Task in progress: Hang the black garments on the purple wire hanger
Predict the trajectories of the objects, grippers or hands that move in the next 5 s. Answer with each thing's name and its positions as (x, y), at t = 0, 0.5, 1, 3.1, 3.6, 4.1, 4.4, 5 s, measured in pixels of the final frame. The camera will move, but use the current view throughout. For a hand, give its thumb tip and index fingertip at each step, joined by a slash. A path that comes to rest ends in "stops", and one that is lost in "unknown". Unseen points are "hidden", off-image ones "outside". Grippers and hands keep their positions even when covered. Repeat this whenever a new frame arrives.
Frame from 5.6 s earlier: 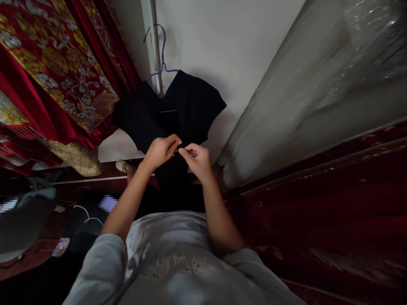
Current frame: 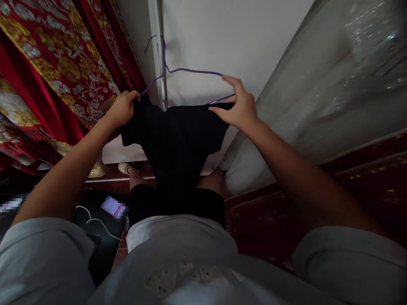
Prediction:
black garment: (177, 142) (180, 132) (175, 138) (182, 124) (174, 127) (176, 129) (176, 131) (170, 129)
purple wire hanger: (167, 75) (162, 70) (165, 74) (160, 61) (160, 79) stops
left hand: (133, 103)/(140, 102) (139, 93)/(131, 82) (135, 94)/(133, 95) (162, 145)/(161, 146) (177, 163)/(159, 152) (179, 168)/(162, 155) (175, 168)/(163, 160) (169, 172)/(175, 166)
right hand: (209, 110)/(221, 77) (202, 79)/(203, 97) unknown

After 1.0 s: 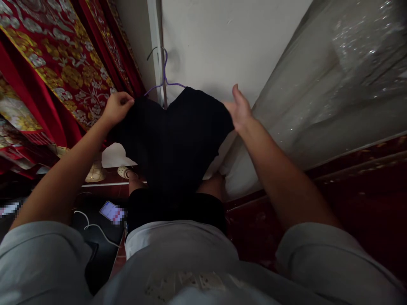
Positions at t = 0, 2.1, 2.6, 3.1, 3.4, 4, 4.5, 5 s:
black garment: (174, 142) (182, 130) (173, 133) (176, 134) (175, 136) (169, 134) (172, 142) (165, 140)
purple wire hanger: (165, 82) (160, 70) (160, 89) stops
left hand: (136, 100)/(134, 102) (162, 150)/(160, 150) (176, 167)/(159, 157) (179, 172)/(162, 160) (175, 172)/(163, 165) (169, 177)/(174, 170) (169, 95)/(166, 101) (118, 110)/(120, 112)

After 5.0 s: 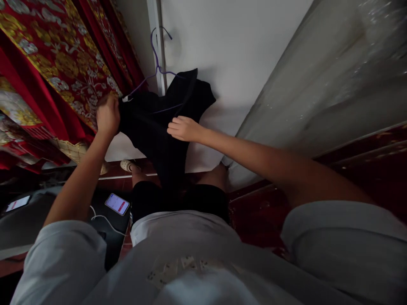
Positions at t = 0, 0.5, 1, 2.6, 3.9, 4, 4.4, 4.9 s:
black garment: (167, 131) (174, 146) (170, 149) (184, 120) (149, 173) (142, 173) (166, 119) (165, 132)
purple wire hanger: (159, 72) (159, 72) (159, 72) (158, 65) (141, 127) (140, 121) (178, 51) (166, 69)
left hand: (117, 102)/(119, 104) (144, 137)/(144, 142) (162, 112)/(170, 116) (137, 88)/(131, 83) (170, 111)/(165, 107) (169, 120)/(166, 107) (120, 113)/(135, 119) (133, 150)/(134, 153)
right hand: (170, 133)/(171, 136) (172, 139)/(172, 142) (163, 120)/(162, 121) unknown

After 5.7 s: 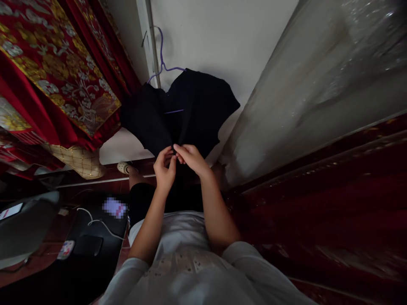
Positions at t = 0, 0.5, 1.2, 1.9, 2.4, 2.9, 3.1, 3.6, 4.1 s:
black garment: (178, 120) (173, 119) (170, 120) (172, 130) (170, 131) (166, 125) (166, 138) (175, 125) (176, 143)
left hand: (176, 155)/(171, 147) (180, 150)/(183, 147) (175, 134)/(177, 136) (163, 92)/(156, 95) (164, 89)/(157, 95) (166, 91)/(162, 96) (161, 93)/(158, 89) (165, 130)/(153, 118) (154, 95)/(145, 87)
right hand: (173, 146)/(178, 155) (180, 153)/(181, 150) (179, 144)/(179, 146) (203, 256)/(207, 267) unknown

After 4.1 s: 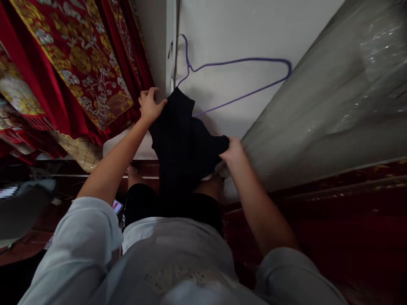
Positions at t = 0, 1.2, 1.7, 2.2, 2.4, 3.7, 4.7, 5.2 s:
black garment: (181, 148) (149, 177) (156, 158) (161, 150) (166, 152) (166, 154) (187, 135) (185, 130)
purple wire hanger: (191, 73) (191, 73) (191, 73) (187, 79) (190, 78) (186, 76) (172, 71) (178, 69)
left hand: (167, 98)/(159, 89) (161, 150)/(160, 142) (110, 133)/(116, 137) (125, 131)/(118, 123) (130, 125)/(124, 119) (133, 107)/(137, 108) (154, 78)/(153, 83) (151, 75)/(142, 89)
right hand: (219, 131)/(221, 135) (171, 159)/(162, 154) (186, 134)/(187, 130) (177, 116)/(181, 118) (186, 119)/(193, 119) (178, 126)/(190, 125) unknown

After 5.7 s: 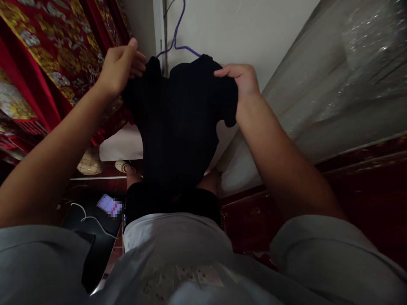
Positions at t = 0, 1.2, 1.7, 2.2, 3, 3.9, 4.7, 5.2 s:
black garment: (178, 119) (163, 114) (174, 128) (173, 125) (175, 124) (166, 120) (170, 130) (168, 145)
purple wire hanger: (174, 47) (153, 37) (165, 71) (164, 76) stops
left hand: (133, 38)/(148, 61) (142, 117)/(148, 103) (173, 160)/(167, 160) (178, 168)/(158, 146) (176, 164)/(161, 153) (177, 173)/(175, 168) (146, 69)/(142, 74) (131, 132)/(127, 139)
right hand: (211, 77)/(202, 80) (206, 67)/(203, 74) (222, 89)/(218, 96) (176, 149)/(176, 149) (178, 163)/(180, 161) (170, 64)/(168, 71) (166, 121)/(164, 122) (167, 137)/(166, 137)

